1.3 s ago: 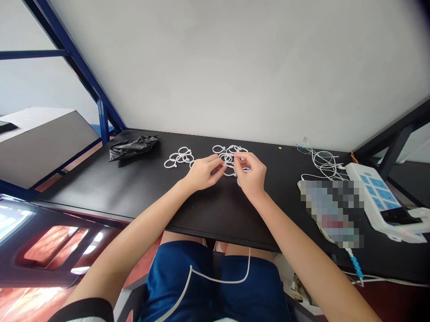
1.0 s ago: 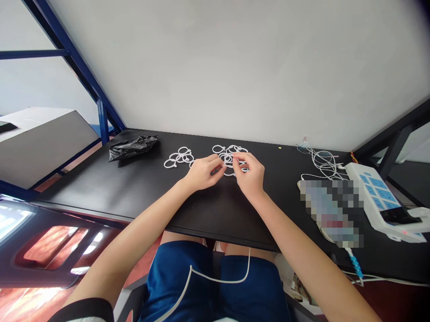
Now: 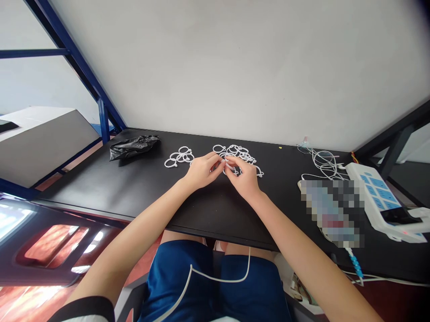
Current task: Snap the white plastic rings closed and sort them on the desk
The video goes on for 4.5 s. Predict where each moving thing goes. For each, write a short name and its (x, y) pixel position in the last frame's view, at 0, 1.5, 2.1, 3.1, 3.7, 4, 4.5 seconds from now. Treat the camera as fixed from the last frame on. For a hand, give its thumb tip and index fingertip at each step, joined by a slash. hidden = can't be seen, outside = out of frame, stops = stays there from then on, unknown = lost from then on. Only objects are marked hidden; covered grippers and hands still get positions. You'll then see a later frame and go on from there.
left hand: (223, 164)/(221, 166) (224, 165)/(224, 168) (232, 179)/(227, 161) (220, 170)/(231, 159) (225, 169)/(231, 160) (225, 166)/(230, 158) (222, 165)/(229, 160)

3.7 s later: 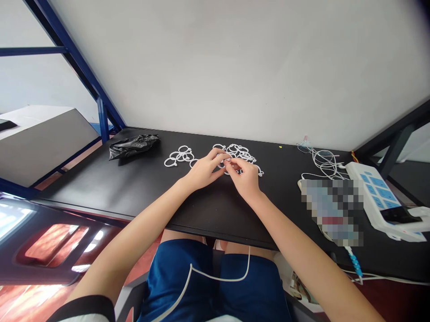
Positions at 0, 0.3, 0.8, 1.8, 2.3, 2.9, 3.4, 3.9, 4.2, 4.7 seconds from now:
white plastic ring: (224, 166) (224, 167) (222, 166) (214, 166) stops
left hand: (225, 168)/(232, 159) (225, 165)/(231, 157) (222, 164)/(229, 159) (216, 169)/(215, 167) (213, 171)/(212, 171) (214, 171)/(213, 171) (215, 167)/(213, 168) stops
right hand: (227, 162)/(225, 165) (228, 163)/(225, 161) (225, 163)/(224, 165) (220, 170)/(220, 172) (220, 172)/(217, 172) (219, 171)/(216, 173) (221, 170)/(214, 169) stops

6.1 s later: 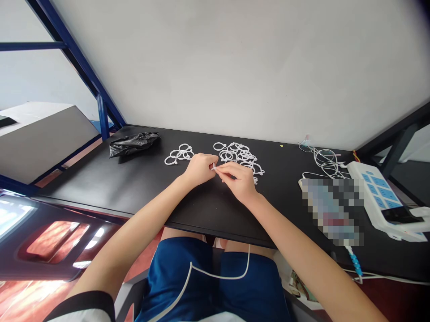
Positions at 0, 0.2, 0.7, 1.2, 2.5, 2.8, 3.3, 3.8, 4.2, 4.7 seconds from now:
white plastic ring: hidden hidden hidden hidden (226, 170) (228, 163) (228, 165) (222, 154) stops
left hand: (210, 169)/(208, 168) (210, 169)/(208, 169) (210, 169)/(209, 169) (213, 166)/(213, 168) (215, 154)/(216, 151) (223, 158)/(223, 158) (223, 161)/(223, 161) (213, 150)/(215, 149) (215, 151)/(217, 151) (216, 153)/(219, 152)
right hand: (219, 171)/(214, 174) (219, 171)/(214, 174) (219, 171)/(215, 174) (220, 169)/(216, 171) (229, 173)/(220, 172) (231, 160)/(230, 160) (228, 157)/(229, 158) (229, 153)/(228, 162) (229, 152)/(233, 168) (230, 154)/(234, 167)

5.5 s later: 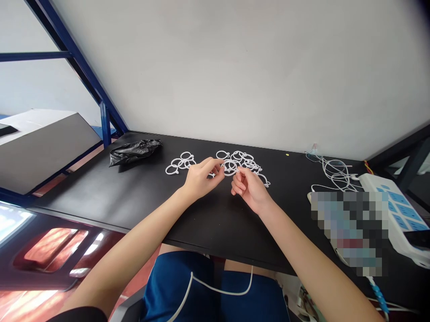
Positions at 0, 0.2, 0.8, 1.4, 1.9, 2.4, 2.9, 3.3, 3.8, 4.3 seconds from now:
left hand: (222, 168)/(224, 165) (222, 168)/(224, 165) (222, 169)/(225, 166) (222, 168)/(225, 166) (222, 169)/(225, 165) (229, 180)/(235, 165) (231, 178)/(233, 163) (232, 181)/(231, 165) (232, 178)/(235, 165) (227, 175)/(230, 164)
right hand: (236, 167)/(242, 181) (237, 168)/(243, 182) (236, 168)/(242, 182) (237, 168)/(243, 181) (237, 168)/(243, 182) (237, 168)/(242, 182) (238, 162)/(240, 181) (240, 163)/(240, 168) (237, 169)/(233, 166) (232, 172)/(229, 169)

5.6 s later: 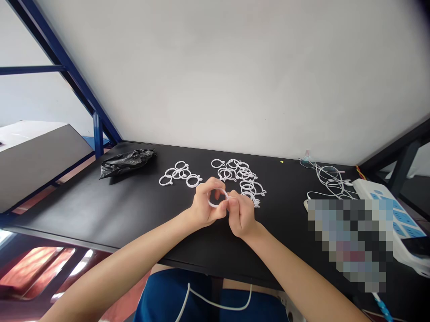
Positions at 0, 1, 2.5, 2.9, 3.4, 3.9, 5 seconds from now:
white plastic ring: (217, 198) (218, 193) (215, 179) (205, 179) (205, 179) (204, 178) (199, 170)
left hand: (227, 205)/(223, 187) (227, 197)/(222, 185) (220, 184)/(223, 176) (212, 178)/(211, 174) (209, 178)/(210, 176) (209, 178)/(210, 175) (231, 181)/(241, 159)
right hand: (230, 199)/(230, 213) (231, 195)/(229, 209) (230, 179)/(227, 174) (222, 190)/(219, 179) (230, 186)/(221, 180) (234, 186)/(222, 184) (231, 164)/(232, 163)

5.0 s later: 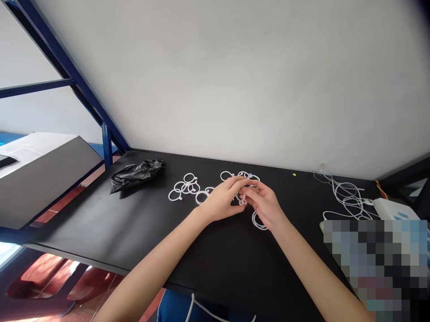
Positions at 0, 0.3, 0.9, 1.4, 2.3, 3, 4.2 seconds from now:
white plastic ring: (240, 196) (238, 201) (233, 201) (233, 197) (230, 198) stops
left hand: (244, 202)/(255, 181) (243, 208)/(249, 190) (243, 206)/(233, 199) (241, 203)/(238, 192) (239, 204)/(235, 194) (239, 206)/(233, 199) (237, 201)/(234, 199)
right hand: (244, 188)/(244, 184) (244, 191)/(243, 191) (242, 209)/(241, 201) (242, 208)/(238, 205) (242, 210)/(238, 205) (243, 209)/(240, 207) (241, 207)/(238, 204)

